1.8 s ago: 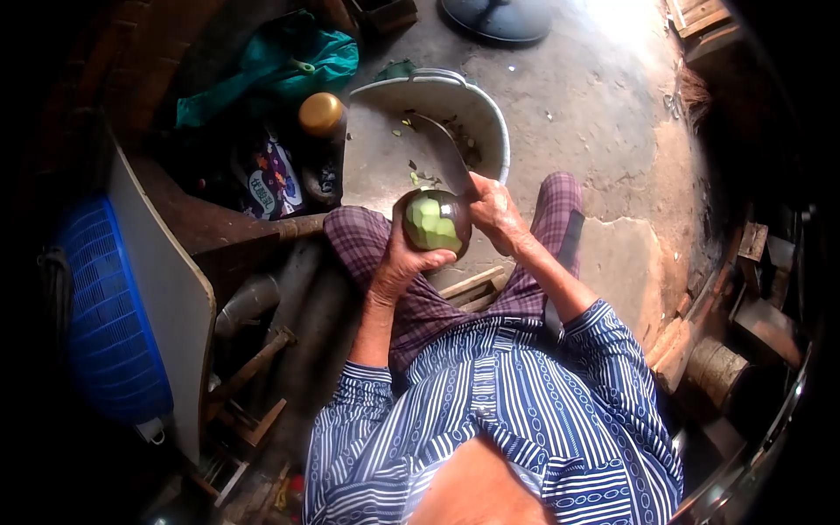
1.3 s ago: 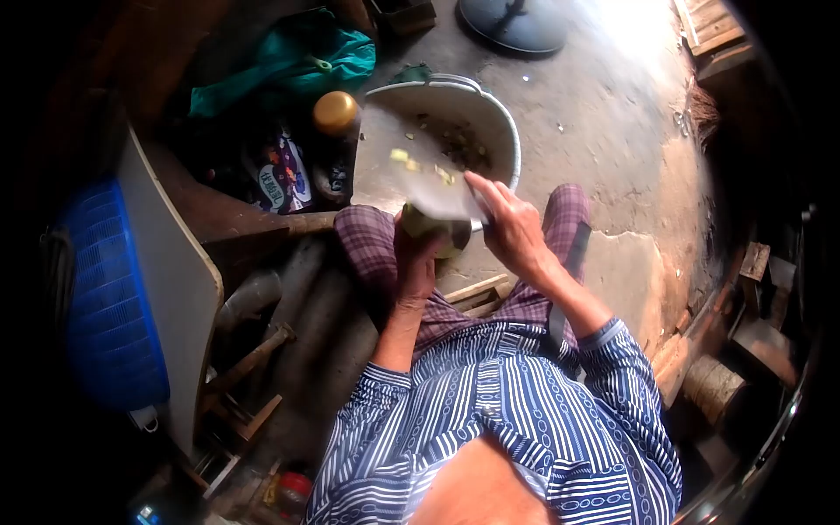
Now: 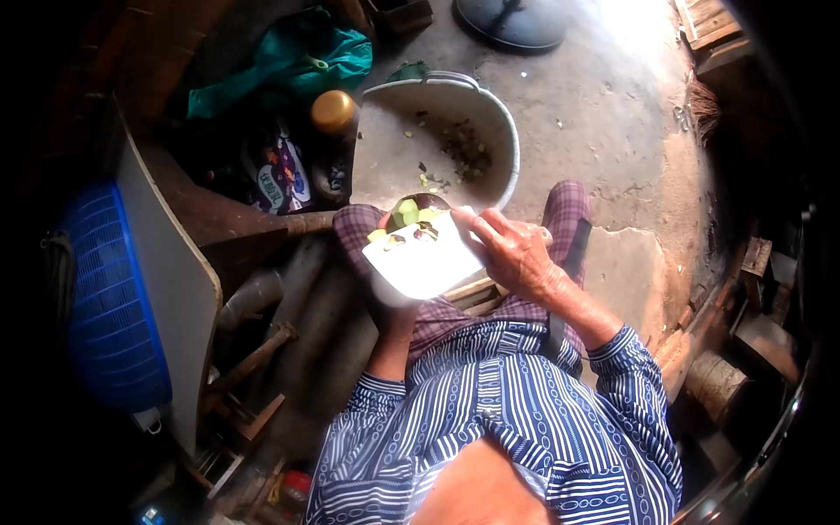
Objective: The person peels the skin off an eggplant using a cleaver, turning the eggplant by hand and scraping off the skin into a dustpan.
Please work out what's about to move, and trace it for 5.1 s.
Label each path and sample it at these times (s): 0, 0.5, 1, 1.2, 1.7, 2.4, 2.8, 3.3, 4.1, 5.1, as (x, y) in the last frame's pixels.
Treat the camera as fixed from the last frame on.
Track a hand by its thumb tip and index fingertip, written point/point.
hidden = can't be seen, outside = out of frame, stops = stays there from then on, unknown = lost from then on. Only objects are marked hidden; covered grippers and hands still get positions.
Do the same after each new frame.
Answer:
round partly peeled eggplant: (421, 218) (428, 233) (421, 214) (420, 233) (419, 218) (424, 220) (428, 223) (435, 241) (428, 239) (462, 235)
steel cleaver: (423, 259) (456, 193) (429, 242) (448, 209) (431, 257) (428, 266) (430, 273) (455, 204) (457, 210) (474, 159)
left hand: (399, 244)/(393, 214) (446, 259)/(408, 211) (428, 242)/(399, 209) (442, 255)/(397, 207) (413, 235)/(398, 209) (421, 242)/(400, 202) (430, 247)/(405, 202) (452, 274)/(411, 206) (450, 275)/(405, 207) (469, 278)/(439, 195)
right hand: (467, 239)/(459, 212) (500, 213)/(484, 189) (480, 225)/(465, 200) (495, 219)/(478, 195) (478, 235)/(465, 209) (475, 247)/(462, 218) (477, 251)/(467, 222) (502, 214)/(487, 195) (500, 222)/(485, 201) (471, 216)/(462, 203)

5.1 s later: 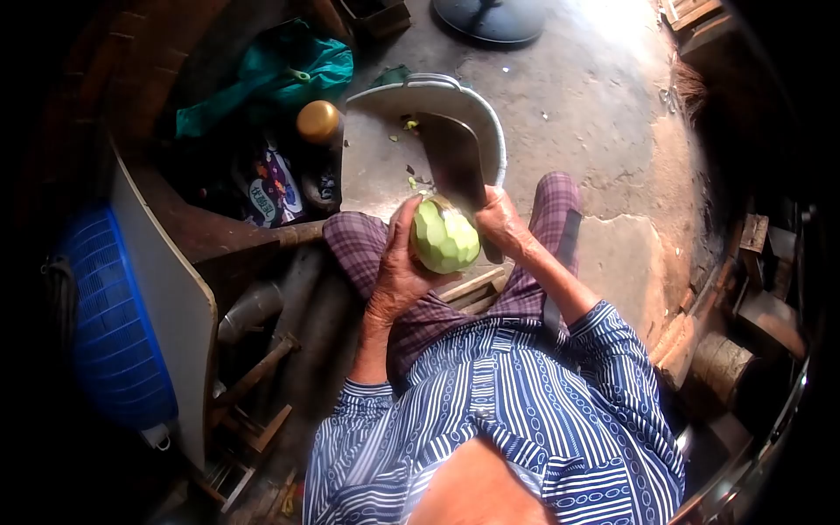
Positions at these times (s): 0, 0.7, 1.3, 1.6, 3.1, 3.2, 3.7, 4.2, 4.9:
round partly peeled eggplant: (445, 235) (417, 215) (415, 218) (415, 216) (428, 241) (423, 239) (428, 238) (414, 214) (408, 213)
steel cleaver: (453, 159) (417, 266) (430, 257) (430, 254) (438, 213) (444, 210) (442, 201) (421, 247) (413, 247)
left hand: (456, 278)/(419, 197) (395, 241)/(395, 213) (420, 231)/(413, 207) (407, 227)/(408, 206) (447, 253)/(419, 208) (443, 249)/(411, 205) (443, 262)/(409, 208) (431, 240)/(398, 205) (405, 236)/(391, 207)
right hand: (454, 215)/(444, 203) (460, 243)/(451, 217) (472, 229)/(461, 205) (469, 231)/(460, 205) (476, 207)/(466, 187) (482, 205)/(470, 186) (480, 204)/(471, 186) (464, 222)/(454, 202) (457, 231)/(448, 207)

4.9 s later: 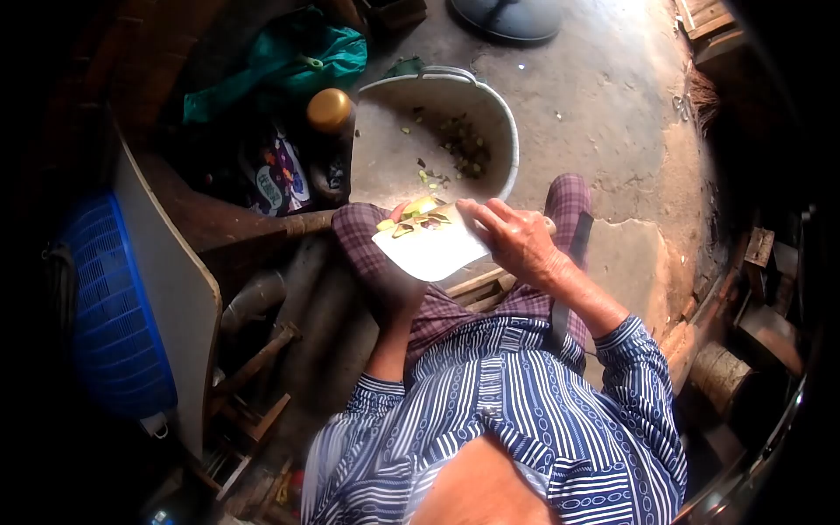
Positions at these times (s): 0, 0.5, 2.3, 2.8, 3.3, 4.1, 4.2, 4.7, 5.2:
round partly peeled eggplant: (423, 209) (411, 210) (405, 210) (405, 205) (420, 234) (433, 232) (432, 229) (425, 209) (417, 219)
steel cleaver: (428, 244) (422, 281) (407, 260) (423, 239) (445, 201) (462, 190) (461, 199) (441, 240) (429, 264)
left hand: (419, 231)/(405, 201) (367, 217)/(435, 194) (422, 251)/(401, 235) (411, 242)/(404, 216) (415, 244)/(408, 218) (424, 244)/(423, 208) (425, 238)/(423, 204) (407, 225)/(416, 207) (409, 231)/(407, 206)
right hand: (473, 229)/(465, 205) (470, 262)/(455, 229) (453, 232)/(443, 206) (467, 220)/(457, 197) (482, 206)/(471, 187) (507, 205)/(494, 185) (507, 209)/(493, 187) (487, 219)/(475, 195) (469, 241)/(456, 215)

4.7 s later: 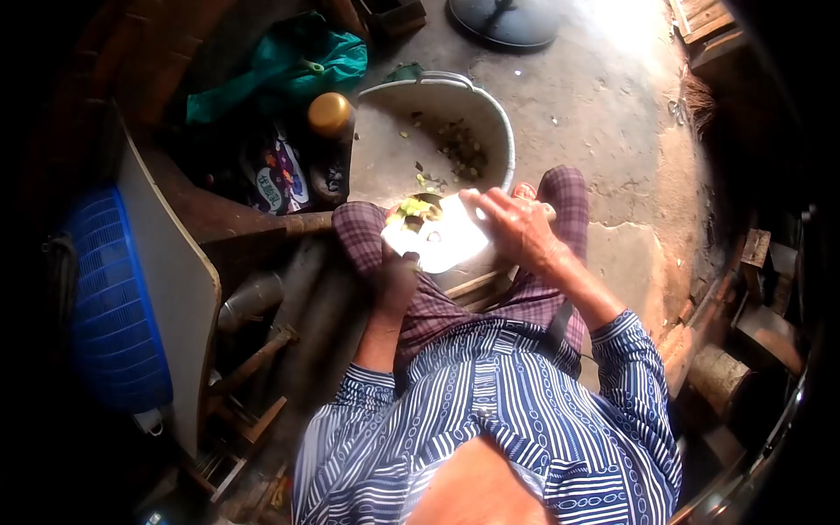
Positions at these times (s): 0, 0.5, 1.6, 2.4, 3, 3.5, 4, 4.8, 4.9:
round partly peeled eggplant: (421, 207) (413, 217) (432, 236) (420, 220) (418, 221) (410, 225) (405, 245) (410, 219) (410, 217)
steel cleaver: (436, 236) (424, 258) (457, 203) (445, 239) (431, 265) (423, 282) (437, 240) (421, 263) (426, 253)
left hand: (403, 222)/(412, 205) (405, 228)/(404, 204) (451, 265)/(413, 206) (448, 257)/(408, 209) (384, 261)/(394, 235) (376, 257)/(404, 250) (383, 266)/(398, 220) (426, 258)/(416, 238) (419, 257)/(405, 233)
right hand: (481, 216)/(469, 192) (463, 236)/(451, 210) (503, 210)/(486, 191) (486, 228)/(477, 206) (472, 242)/(463, 214) (473, 258)/(456, 225) (475, 228)/(466, 203) (464, 242)/(452, 213) (463, 229)/(456, 207)

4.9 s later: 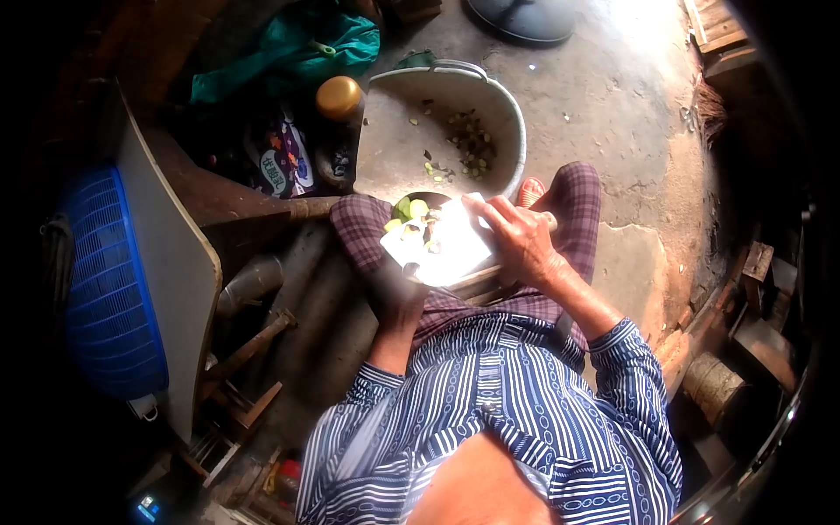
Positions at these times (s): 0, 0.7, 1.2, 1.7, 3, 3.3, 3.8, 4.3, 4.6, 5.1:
round partly peeled eggplant: (420, 206) (414, 210) (417, 207) (412, 223) (437, 238) (429, 209) (427, 229) (408, 213) (415, 208) (405, 200)
steel cleaver: (437, 244) (431, 248) (422, 247) (445, 217) (461, 196) (431, 246) (460, 186) (425, 284) (422, 274) (404, 275)
left hand: (428, 247)/(414, 222) (405, 247)/(409, 228) (397, 245)/(397, 224) (409, 250)/(409, 204) (436, 272)/(429, 200) (424, 227)/(421, 193) (415, 261)/(416, 198) (358, 232)/(428, 185) (368, 251)/(408, 208) (425, 259)/(404, 237)
right hand: (476, 222)/(471, 199) (470, 229)/(460, 204) (466, 229)/(454, 202) (488, 213)/(475, 189) (507, 200)/(492, 186) (494, 241)/(463, 203) (512, 216)/(497, 193) (474, 263)/(463, 226) (477, 257)/(468, 219) (461, 257)/(456, 220)

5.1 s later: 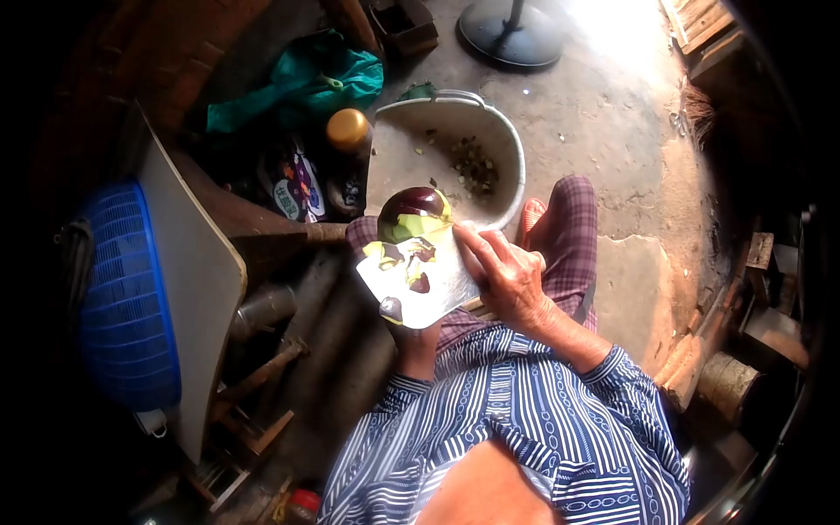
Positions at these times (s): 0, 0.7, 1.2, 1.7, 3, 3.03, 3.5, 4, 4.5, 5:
round partly peeled eggplant: (415, 217) (402, 216) (399, 227) (414, 209) (414, 232) (410, 238) (417, 220) (416, 215) (410, 218) (409, 225)
steel cleaver: (417, 277) (427, 244) (433, 234) (408, 255) (452, 202) (444, 212) (416, 257) (422, 251) (429, 238) (437, 226)
left hand: (435, 271)/(415, 250) (394, 250)/(395, 217) (399, 264)/(389, 222) (414, 259)/(394, 241) (395, 264)/(399, 217) (393, 260)/(398, 217) (381, 263)/(390, 251) (386, 254)/(394, 230) (409, 238)/(393, 213) (399, 256)/(399, 221)
right hand: (468, 260)/(462, 224) (477, 237)/(470, 207) (475, 216)/(467, 189) (456, 240)/(446, 211) (488, 206)/(477, 186) (483, 209)/(471, 189) (462, 237)/(451, 212) (469, 236)/(458, 210) (479, 235)/(468, 206) (478, 217)/(469, 193)

